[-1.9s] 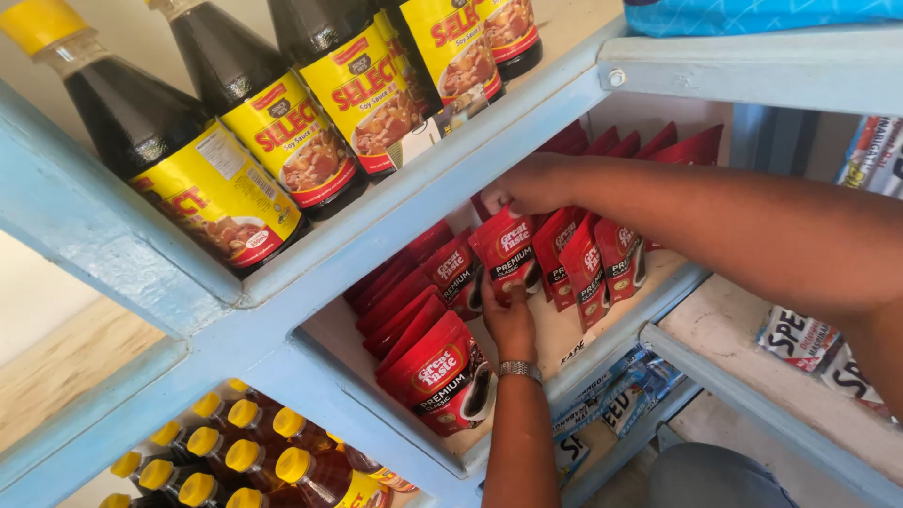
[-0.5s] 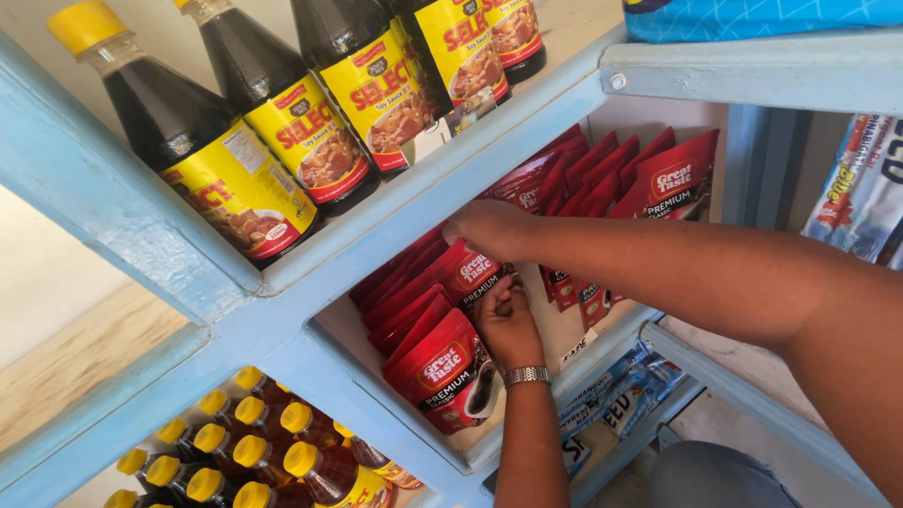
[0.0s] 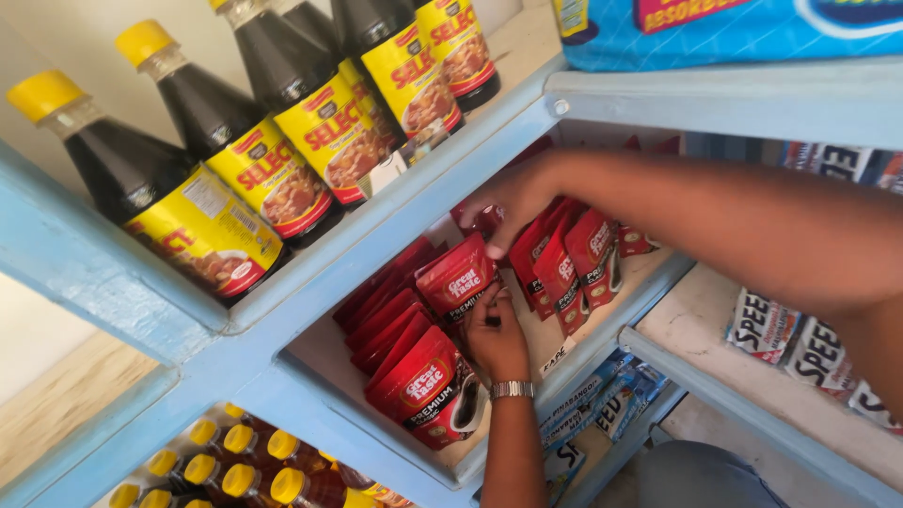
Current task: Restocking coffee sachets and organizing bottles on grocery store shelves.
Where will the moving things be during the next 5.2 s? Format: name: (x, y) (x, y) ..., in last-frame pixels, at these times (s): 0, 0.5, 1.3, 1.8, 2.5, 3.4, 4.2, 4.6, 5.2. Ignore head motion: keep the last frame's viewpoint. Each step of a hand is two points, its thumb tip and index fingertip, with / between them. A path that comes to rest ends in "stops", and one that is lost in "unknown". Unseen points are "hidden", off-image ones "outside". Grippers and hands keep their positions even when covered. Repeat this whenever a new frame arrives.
red Great Taste coffee sachet: (562, 279) (553, 274) (524, 304) (533, 304) (489, 329) (488, 351) stops
red Great Taste coffee sachet: (533, 261) (533, 261) (533, 261) (533, 261) (533, 261) (533, 261) (524, 265) (520, 268) (515, 242)
left hand: (504, 293)/(498, 286) (543, 286)/(525, 271) (502, 321)/(469, 314) (507, 310)/(460, 260) (444, 313)/(431, 289) (463, 257)/(455, 248) (453, 259)/(453, 244) (500, 277)/(509, 243) (477, 244)/(480, 233)
right hand: (500, 259)/(467, 227) (539, 251)/(511, 241) (534, 272)/(500, 210) (523, 302)/(528, 275) (503, 347)/(485, 306) (501, 288)/(491, 278) (496, 290)/(486, 286) (498, 286)/(486, 288) (500, 285)/(497, 270)

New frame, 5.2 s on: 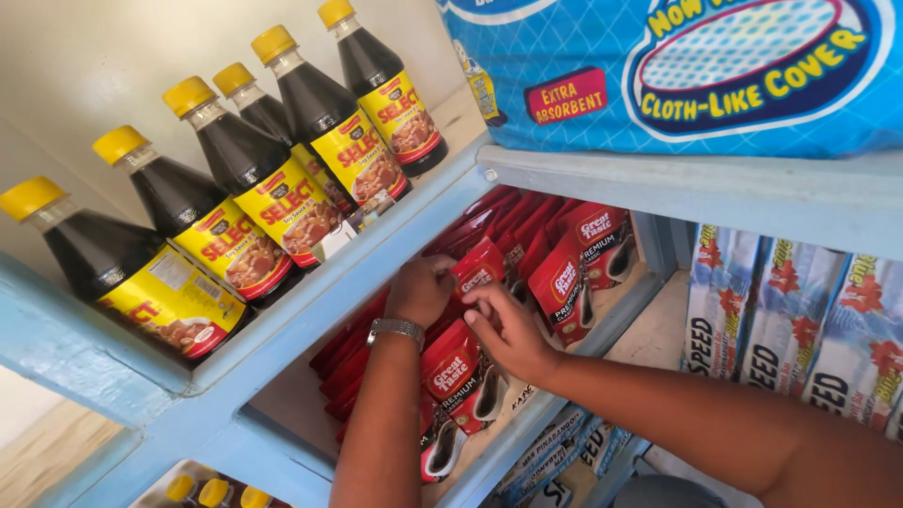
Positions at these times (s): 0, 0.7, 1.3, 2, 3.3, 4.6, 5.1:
red Great Taste coffee sachet: (564, 289) (542, 298) (505, 313) (490, 326) (514, 345) stops
red Great Taste coffee sachet: (480, 275) (488, 311) hidden hidden hidden hidden hidden
left hand: (451, 277)/(455, 266) (492, 267)/(489, 260) (467, 291)/(475, 267) (467, 326)/(459, 280) (474, 270)/(451, 237) (445, 249)/(428, 224) (447, 270)/(438, 227)
right hand: (470, 316)/(468, 302) (552, 273)/(536, 243) (527, 290)/(503, 226) (526, 347)/(516, 320) (518, 302)/(518, 286) (517, 262)/(508, 276) (523, 261)/(504, 265)

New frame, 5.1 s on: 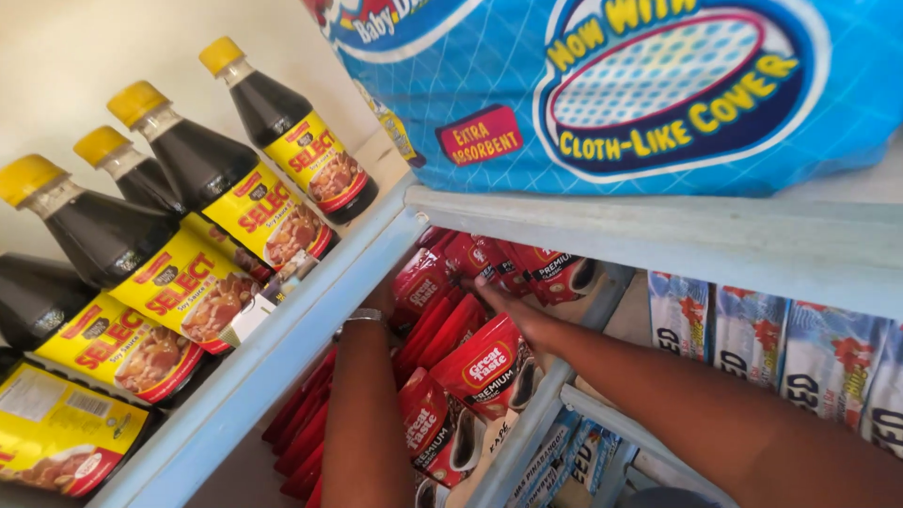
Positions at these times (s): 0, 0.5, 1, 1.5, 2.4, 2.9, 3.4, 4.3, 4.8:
red Great Taste coffee sachet: (490, 370) (490, 370) (490, 370) (490, 370) (490, 370) (490, 370) (490, 370) (490, 370) (445, 319)
red Great Taste coffee sachet: (420, 289) (406, 307) (398, 308) (402, 290) (428, 299) (426, 317) (425, 318) (430, 304) hidden
left hand: (409, 296)/(394, 252) (374, 288)/(369, 259) (358, 272)/(357, 265) (426, 332)/(418, 314) (424, 282)/(406, 274) (415, 342)/(405, 316) (418, 327)/(398, 297) (435, 311)/(414, 294) (434, 321)/(424, 308)
right hand: (481, 279)/(465, 282) (483, 284)/(464, 316) (483, 296)/(465, 316) (484, 312)/(470, 310) (482, 317)/(472, 291) (472, 329)/(468, 306) (520, 358)/(513, 349) (470, 279)/(461, 310) (445, 339)/(452, 274)

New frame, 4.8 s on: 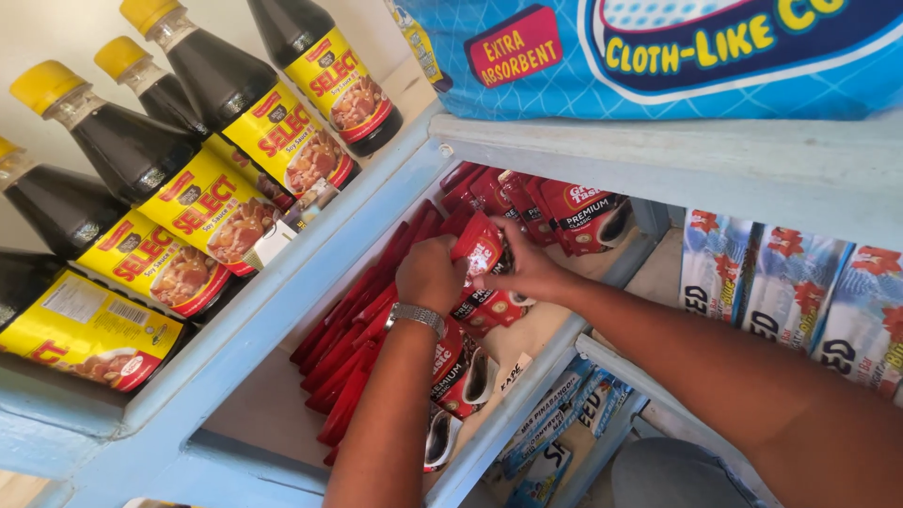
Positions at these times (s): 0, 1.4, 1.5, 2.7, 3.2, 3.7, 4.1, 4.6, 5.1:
red Great Taste coffee sachet: (483, 261) (495, 292) (495, 292) (495, 292) (495, 292) (495, 292) (495, 292) (495, 292) (477, 277)
red Great Taste coffee sachet: (588, 214) (588, 214) (588, 214) (557, 212) (537, 221) (526, 222) (527, 214) stops
left hand: (467, 264)/(457, 250) (520, 193)/(501, 156) (562, 190)/(536, 155) (524, 169)/(510, 154) (503, 191)/(498, 181) (488, 217)/(471, 195) (509, 177)/(473, 150) (558, 331)/(532, 310) (533, 297)/(503, 299)
right hand: (477, 283)/(488, 218) (513, 253)/(506, 240) (508, 259)/(505, 242) (560, 219)/(563, 201) (554, 223)/(591, 202) (543, 230)/(565, 206) (551, 240)/(568, 200) (551, 242)/(569, 202) (543, 242)/(564, 201)

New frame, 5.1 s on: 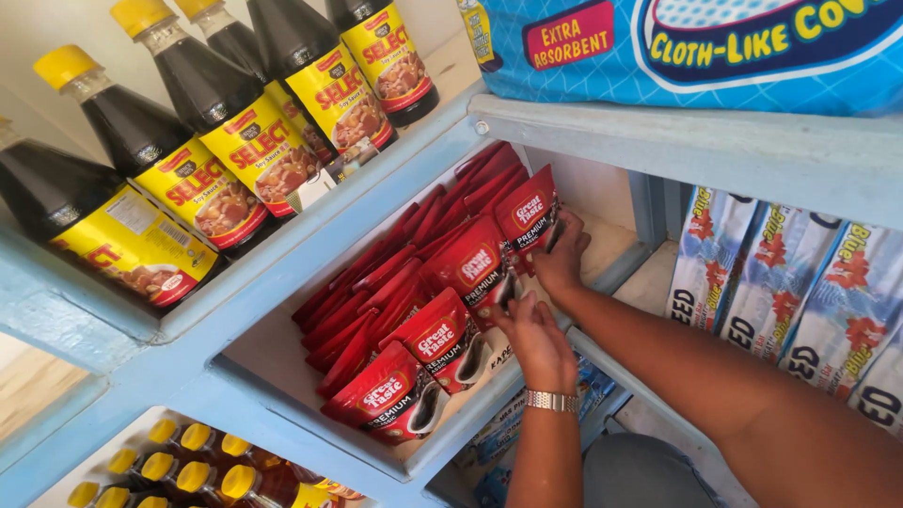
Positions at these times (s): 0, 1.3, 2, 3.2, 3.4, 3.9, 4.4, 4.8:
red Great Taste coffee sachet: (531, 216) (545, 214) hidden hidden hidden hidden (510, 234) (510, 234)
left hand: (525, 298)/(495, 298) (589, 365)/(554, 329) outside outside outside outside outside outside
right hand: (539, 249)/(564, 212) (546, 240)/(568, 211) (429, 359)/(444, 313) outside outside outside outside outside/(335, 490)

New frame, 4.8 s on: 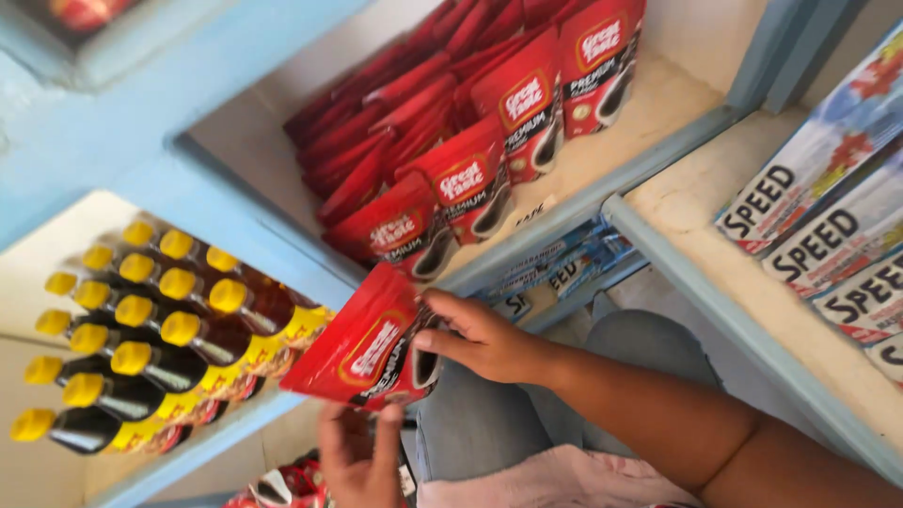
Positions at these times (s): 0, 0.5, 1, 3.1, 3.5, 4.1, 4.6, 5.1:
red Great Taste coffee sachet: (370, 350) (529, 168) (568, 143) (544, 147) stops
red coffee sachet with yellow stripe: hidden hidden hidden hidden (329, 490) (281, 490) (332, 456) (354, 421)
left hand: (383, 412)/(343, 390) (534, 219)/(497, 192) (553, 148)/(542, 94) outside/(336, 497) outside/(329, 488) (359, 502)/(342, 454) (322, 472)/(316, 448) (353, 426)/(335, 378)
right hand: (417, 339)/(394, 301) (601, 175)/(622, 163) (600, 162)/(622, 134) (406, 437)/(383, 438) (400, 493)/(374, 486) (407, 486)/(365, 450) (389, 453)/(369, 410) (394, 384)/(382, 365)

